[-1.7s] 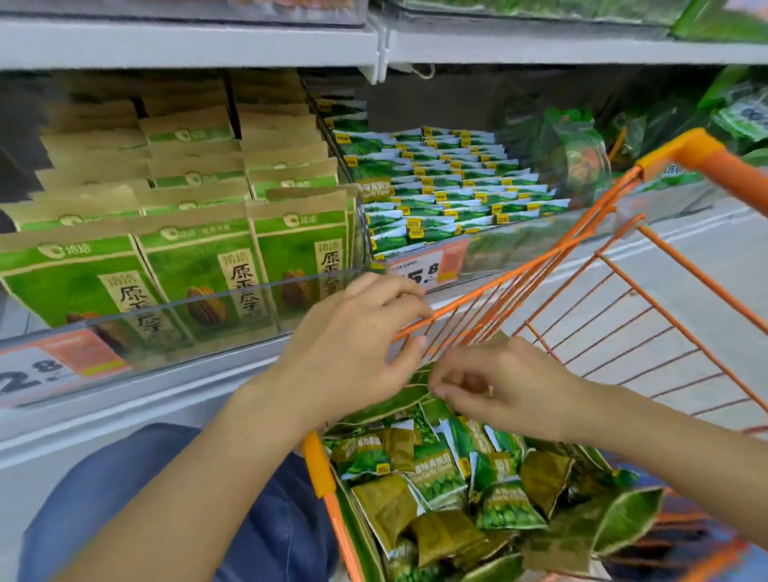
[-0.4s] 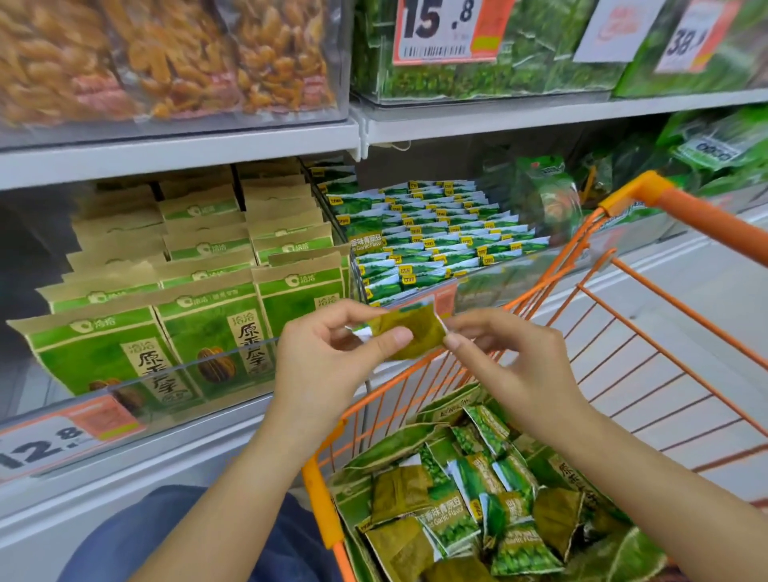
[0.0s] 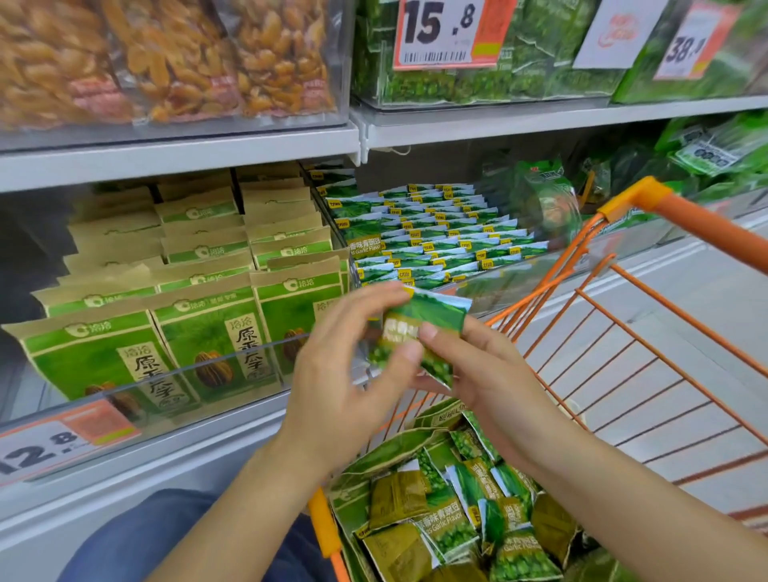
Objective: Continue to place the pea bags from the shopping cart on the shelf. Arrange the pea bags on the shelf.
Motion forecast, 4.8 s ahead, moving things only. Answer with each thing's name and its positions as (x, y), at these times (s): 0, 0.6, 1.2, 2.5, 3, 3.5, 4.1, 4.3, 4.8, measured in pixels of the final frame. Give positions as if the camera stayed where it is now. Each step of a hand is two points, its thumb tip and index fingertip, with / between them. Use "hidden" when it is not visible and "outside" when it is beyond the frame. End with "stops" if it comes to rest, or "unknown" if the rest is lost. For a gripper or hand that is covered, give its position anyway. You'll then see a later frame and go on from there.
small green pea bag: (418, 334) (432, 248) (372, 245) (370, 249) (370, 249) (370, 249) (370, 249) (370, 249) hidden
small green pea bag: hidden hidden hidden (468, 453) (390, 338) (412, 317) (408, 327) (406, 319) (377, 253)
left hand: (422, 335)/(420, 294) (329, 292)/(332, 269) (325, 291)/(332, 277) (386, 333)/(402, 332) (375, 330)/(380, 322) (376, 333)/(371, 332) (373, 326)/(368, 335) (371, 320)/(370, 317) (346, 321)/(356, 308)
right hand: (425, 333)/(404, 329) (419, 258)/(427, 237) (366, 244)/(382, 229) (487, 421)/(478, 420) (433, 338)/(426, 327) (409, 361)/(400, 368) (435, 325)/(435, 278) (420, 307)/(416, 298) (387, 241)/(392, 234)

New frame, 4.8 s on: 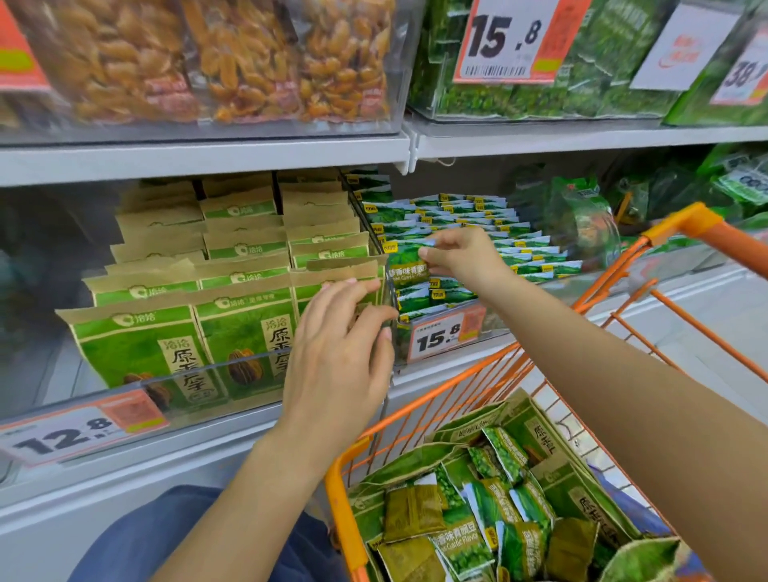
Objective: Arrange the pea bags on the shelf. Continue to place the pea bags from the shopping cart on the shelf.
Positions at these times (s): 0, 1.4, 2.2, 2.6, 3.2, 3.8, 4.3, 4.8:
small green pea bag: (414, 511) (463, 441) (454, 254) (414, 271) (426, 280) stops
small green pea bag: (571, 548) (571, 548) (571, 548) (571, 548) (571, 548) (565, 546) (454, 358) (429, 356)
left hand: (379, 330)/(390, 317) (439, 363)/(445, 367) (383, 326)/(392, 326) (384, 324)/(393, 325) (440, 382)/(446, 379) (442, 393)/(447, 381) (469, 371)/(459, 358) (459, 380)/(452, 365)
right hand: (420, 250)/(425, 243) (469, 403)/(466, 408) (456, 259)/(481, 260) (414, 276)/(448, 272) (502, 346)/(497, 345) (554, 525)/(535, 509) (492, 326)/(471, 340) (453, 335)/(443, 344)

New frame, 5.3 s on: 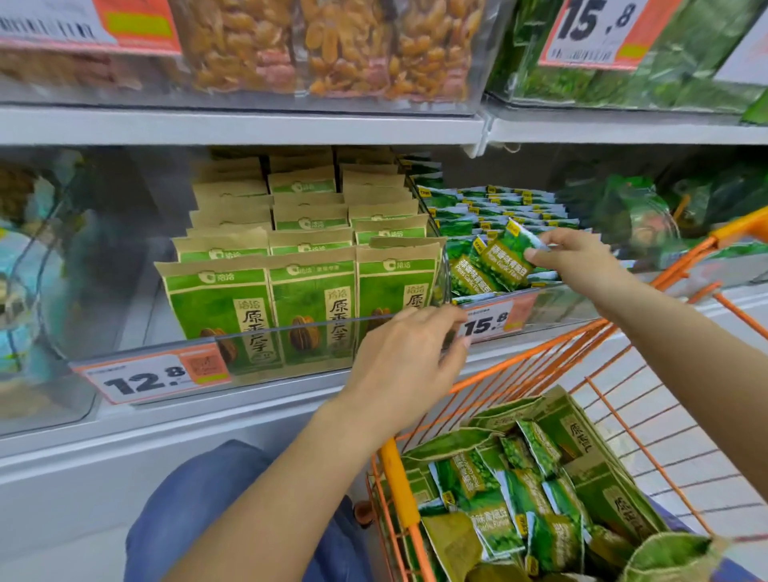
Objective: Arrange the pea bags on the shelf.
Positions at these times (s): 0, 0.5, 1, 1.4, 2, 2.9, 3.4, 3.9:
small green pea bag: (511, 253) (479, 267) (466, 249) (474, 269) (476, 245) (502, 236) (474, 270) (468, 277)
left hand: (468, 333)/(468, 312) (468, 337)/(468, 319) (468, 340)/(469, 325) (470, 341)/(469, 325) (472, 340)/(474, 325) stops
right hand: (522, 251)/(536, 257) (495, 256)/(500, 248) (466, 237)/(466, 225) (480, 255)/(484, 244) (485, 235)/(494, 227) (501, 229)/(508, 219) (475, 255)/(482, 247) (471, 267)/(478, 261)

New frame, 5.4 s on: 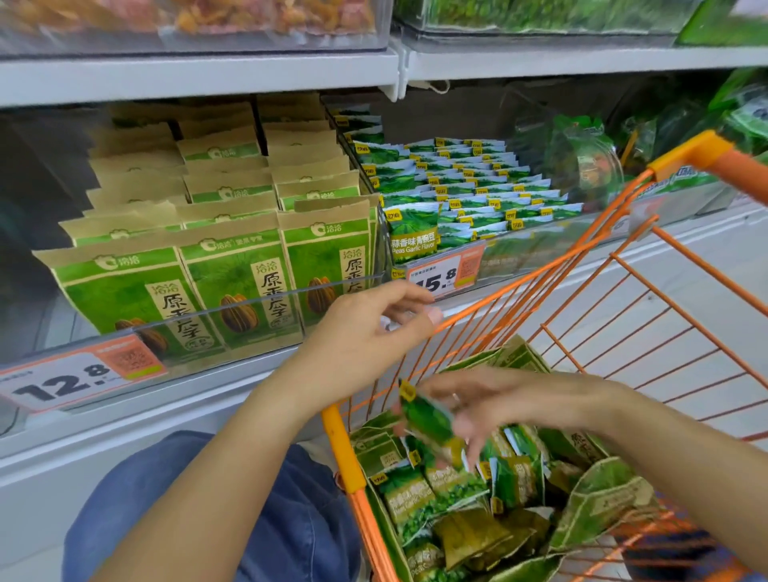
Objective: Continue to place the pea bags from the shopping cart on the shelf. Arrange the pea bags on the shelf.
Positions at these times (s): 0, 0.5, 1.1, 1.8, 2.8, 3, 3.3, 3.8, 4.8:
small green pea bag: (414, 232) (414, 232) (414, 232) (414, 232) (414, 232) (414, 232) (416, 214) (404, 200) (416, 208)
small green pea bag: (430, 420) (445, 291) (453, 285) (467, 256) (420, 240) (417, 243) (418, 244) (413, 236) (413, 236)
left hand: (440, 311)/(440, 302) (407, 272)/(418, 278) (411, 273)/(423, 287) (432, 289)/(431, 280) (416, 291)/(425, 277) (417, 291)/(427, 279) (419, 294)/(431, 285) (422, 296)/(434, 289) (433, 316)/(431, 322)
right hand: (438, 432)/(392, 405) (420, 309)/(415, 290) (439, 329)/(426, 285) (469, 253)/(478, 249) (421, 211)/(415, 225) (431, 198)/(428, 215) (438, 217)/(427, 218) (416, 204)/(419, 201) (448, 424)/(477, 421)

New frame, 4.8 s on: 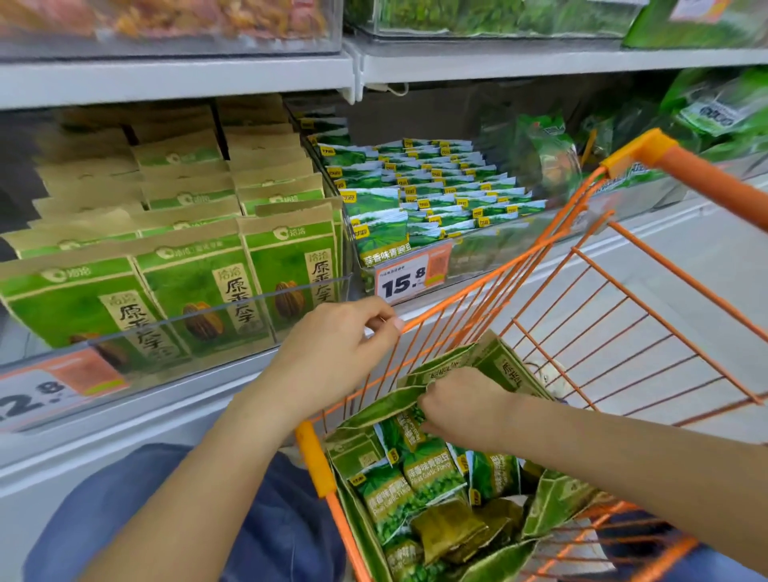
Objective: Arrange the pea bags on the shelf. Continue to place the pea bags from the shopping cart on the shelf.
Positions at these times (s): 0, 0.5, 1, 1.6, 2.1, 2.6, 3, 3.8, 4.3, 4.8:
small green pea bag: (406, 432) (408, 437) (456, 242) (424, 140) (368, 128) (381, 130) (395, 133) stops
small green pea bag: (477, 390) (477, 390) (477, 390) (477, 390) (477, 390) (477, 390) (477, 390) (523, 384) (560, 259) (534, 277)
left hand: (401, 316)/(401, 321) (398, 311)/(405, 315) (451, 221)/(443, 253) (426, 143)/(408, 129) (354, 114)/(352, 98) (389, 138)/(379, 107) (511, 379)/(499, 381) (521, 376)/(522, 372) (543, 295)/(560, 276) (557, 287)/(545, 221)
right hand: (424, 421)/(452, 416) (424, 421)/(438, 418) (460, 261)/(458, 251) (459, 224)/(451, 228) (461, 233)/(458, 246) (461, 228)/(452, 227) (514, 282)/(515, 290) (520, 296)/(524, 309) (593, 268)/(570, 271) (539, 268)/(536, 260)

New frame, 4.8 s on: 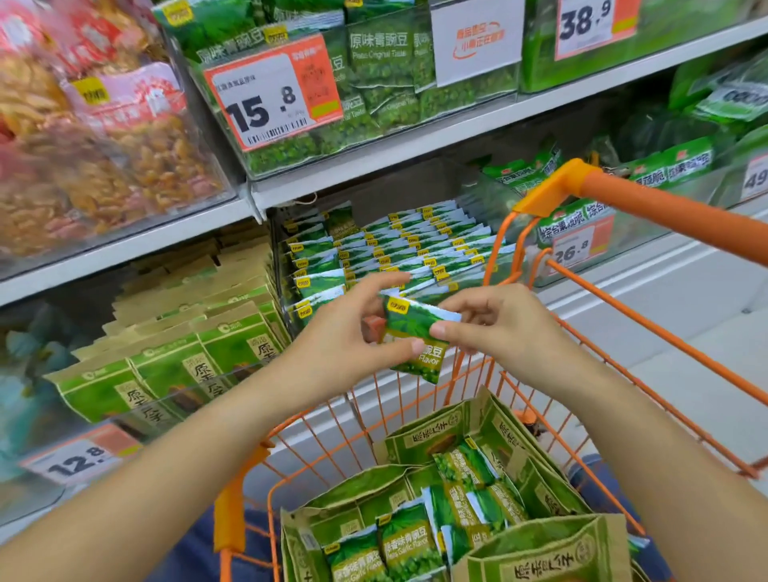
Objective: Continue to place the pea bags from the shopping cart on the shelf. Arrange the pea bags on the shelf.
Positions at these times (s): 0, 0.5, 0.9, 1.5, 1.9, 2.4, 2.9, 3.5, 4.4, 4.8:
small green pea bag: (418, 337) (366, 225) (349, 224) (344, 227) (339, 230) (339, 230) (339, 230) hidden hidden hidden
small green pea bag: (466, 464) (466, 464) (466, 464) (466, 464) (466, 464) (468, 458) (408, 331) (355, 220) (352, 230) (350, 235)
left hand: (431, 346)/(417, 284) (371, 223)/(357, 213) (351, 222)/(343, 206) (386, 245)/(377, 227) (428, 527)/(436, 501) (476, 466)/(451, 461) (405, 332)/(411, 325) (355, 217)/(346, 194) (333, 226)/(334, 231) (389, 237)/(389, 227)
right hand: (429, 327)/(429, 319) (421, 306)/(421, 302) (424, 306)/(421, 294) (420, 299)/(426, 303) (417, 373)/(454, 385) (436, 327)/(486, 356) (420, 311)/(446, 339) (437, 333)/(443, 323) (441, 331)/(443, 326) (432, 318)/(436, 308)

